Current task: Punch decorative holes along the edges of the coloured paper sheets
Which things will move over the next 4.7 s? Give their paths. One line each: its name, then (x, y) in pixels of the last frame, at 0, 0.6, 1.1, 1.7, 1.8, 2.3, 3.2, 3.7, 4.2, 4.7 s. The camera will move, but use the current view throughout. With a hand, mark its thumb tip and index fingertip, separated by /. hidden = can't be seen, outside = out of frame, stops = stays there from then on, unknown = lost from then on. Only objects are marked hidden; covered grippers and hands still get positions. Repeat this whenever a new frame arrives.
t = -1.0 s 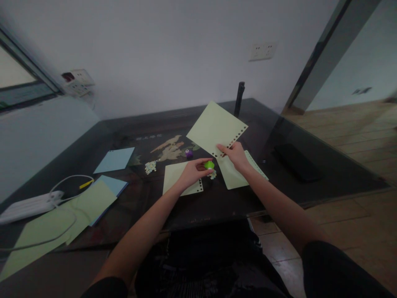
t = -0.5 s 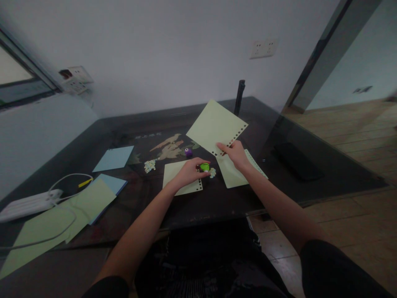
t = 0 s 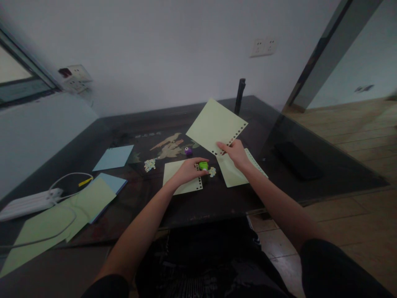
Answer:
light green perforated paper sheet: (216, 127) (244, 114) (239, 116) (236, 119) (234, 119) (223, 127) (215, 143) (241, 162) (240, 167) (240, 167)
green craft punch: (203, 166) (202, 160) (204, 158) (206, 145) (206, 145) hidden hidden (209, 142) stops
left hand: (207, 172)/(209, 163) (206, 161)/(207, 155) (206, 163)/(206, 157) (208, 148)/(209, 143) (208, 148)/(210, 142) (199, 139)/(202, 139) (198, 147)/(195, 142) (221, 166)/(222, 163) (223, 169)/(224, 167) (224, 169)/(225, 169)
right hand: (217, 143)/(217, 145) (236, 129)/(237, 129) (235, 131)/(235, 130) (234, 133)/(234, 130) (233, 133)/(233, 130) (227, 141)/(226, 138) (229, 142)/(227, 140) (250, 156)/(250, 149) (252, 162)/(249, 153) (252, 162)/(249, 152)

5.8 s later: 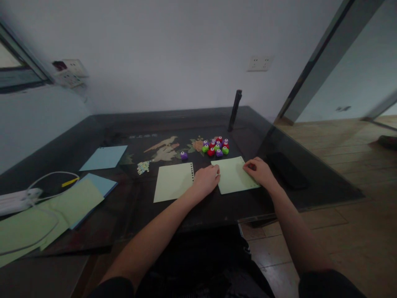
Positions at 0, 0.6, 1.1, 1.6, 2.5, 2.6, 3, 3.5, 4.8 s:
light green perforated paper sheet: (174, 181) (174, 181) (174, 181) (177, 182) (182, 160) (179, 155) (173, 146) (174, 147) (182, 148)
purple craft punch: (184, 156) (184, 156) (184, 156) (184, 156) hidden hidden hidden hidden (207, 162)
left hand: (218, 175)/(218, 175) (169, 167)/(170, 165) (170, 174)/(170, 166) (169, 173)/(170, 167) (178, 172)/(180, 170) (178, 168)/(180, 169) (178, 163)/(179, 161) (178, 163)/(180, 160) (189, 167)/(187, 160)
right hand: (245, 167)/(245, 168) (197, 160)/(195, 159) (189, 171)/(188, 162) (190, 171)/(189, 163) (197, 145)/(197, 147) (201, 140)/(198, 147) (189, 154)/(184, 151) (186, 155)/(181, 150) (204, 165)/(205, 160)

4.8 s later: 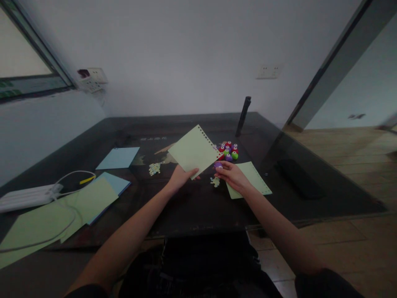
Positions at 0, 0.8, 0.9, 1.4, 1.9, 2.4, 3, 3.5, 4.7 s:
left hand: (200, 170)/(197, 163) (197, 168)/(195, 162) (197, 169)/(195, 162) (198, 169)/(196, 163) (199, 171)/(197, 165) (199, 172)/(198, 169) stops

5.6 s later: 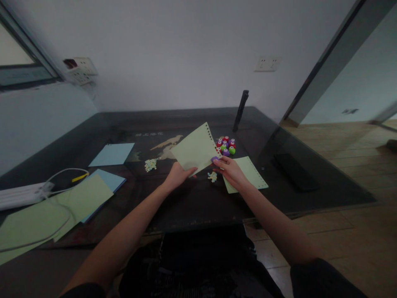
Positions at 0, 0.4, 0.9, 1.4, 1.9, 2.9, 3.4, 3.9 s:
light green perforated paper sheet: (196, 149) (196, 149) (197, 149) (197, 150) (197, 150) (195, 149) (192, 146) (189, 143)

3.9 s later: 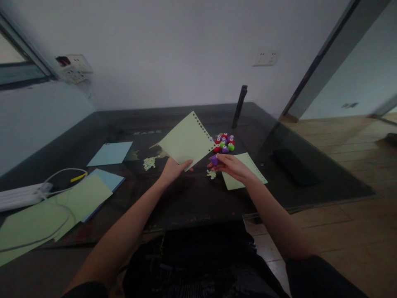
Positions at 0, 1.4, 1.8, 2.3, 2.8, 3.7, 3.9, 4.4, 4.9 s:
light green perforated paper sheet: (187, 141) (190, 143) (193, 149) (191, 150) (189, 146) (187, 146) (189, 147) (201, 151) (234, 157)
left hand: (192, 161)/(190, 158) (194, 163)/(192, 158) (192, 165)/(191, 162) (191, 163)/(189, 159) (188, 159)/(186, 156) (188, 158)/(185, 155) (190, 159)/(187, 156) (191, 157)/(189, 152) (216, 158)/(214, 150)
right hand: (216, 155)/(211, 161) (209, 161)/(212, 168) (215, 153)/(219, 164) (215, 152)/(219, 162) (217, 152)/(216, 156) (210, 147)/(210, 148) (212, 140)/(211, 144) (214, 147)/(215, 143) (246, 152)/(244, 146)

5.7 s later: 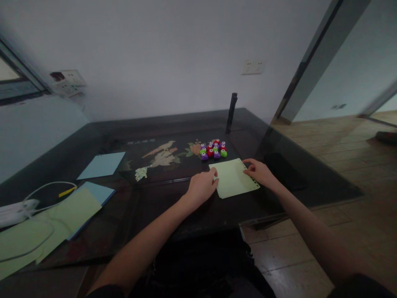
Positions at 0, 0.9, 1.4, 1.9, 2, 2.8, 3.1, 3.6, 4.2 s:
left hand: (217, 181)/(217, 178) (221, 197)/(220, 190) (223, 198)/(221, 190) (202, 200)/(197, 203) (199, 211)/(193, 214) (199, 222)/(194, 225) stops
right hand: (245, 172)/(242, 164) (244, 171)/(242, 165) (244, 170)/(243, 167) (216, 181)/(220, 187) (204, 203)/(211, 206) (202, 224)/(209, 223) (201, 222)/(209, 222) stops

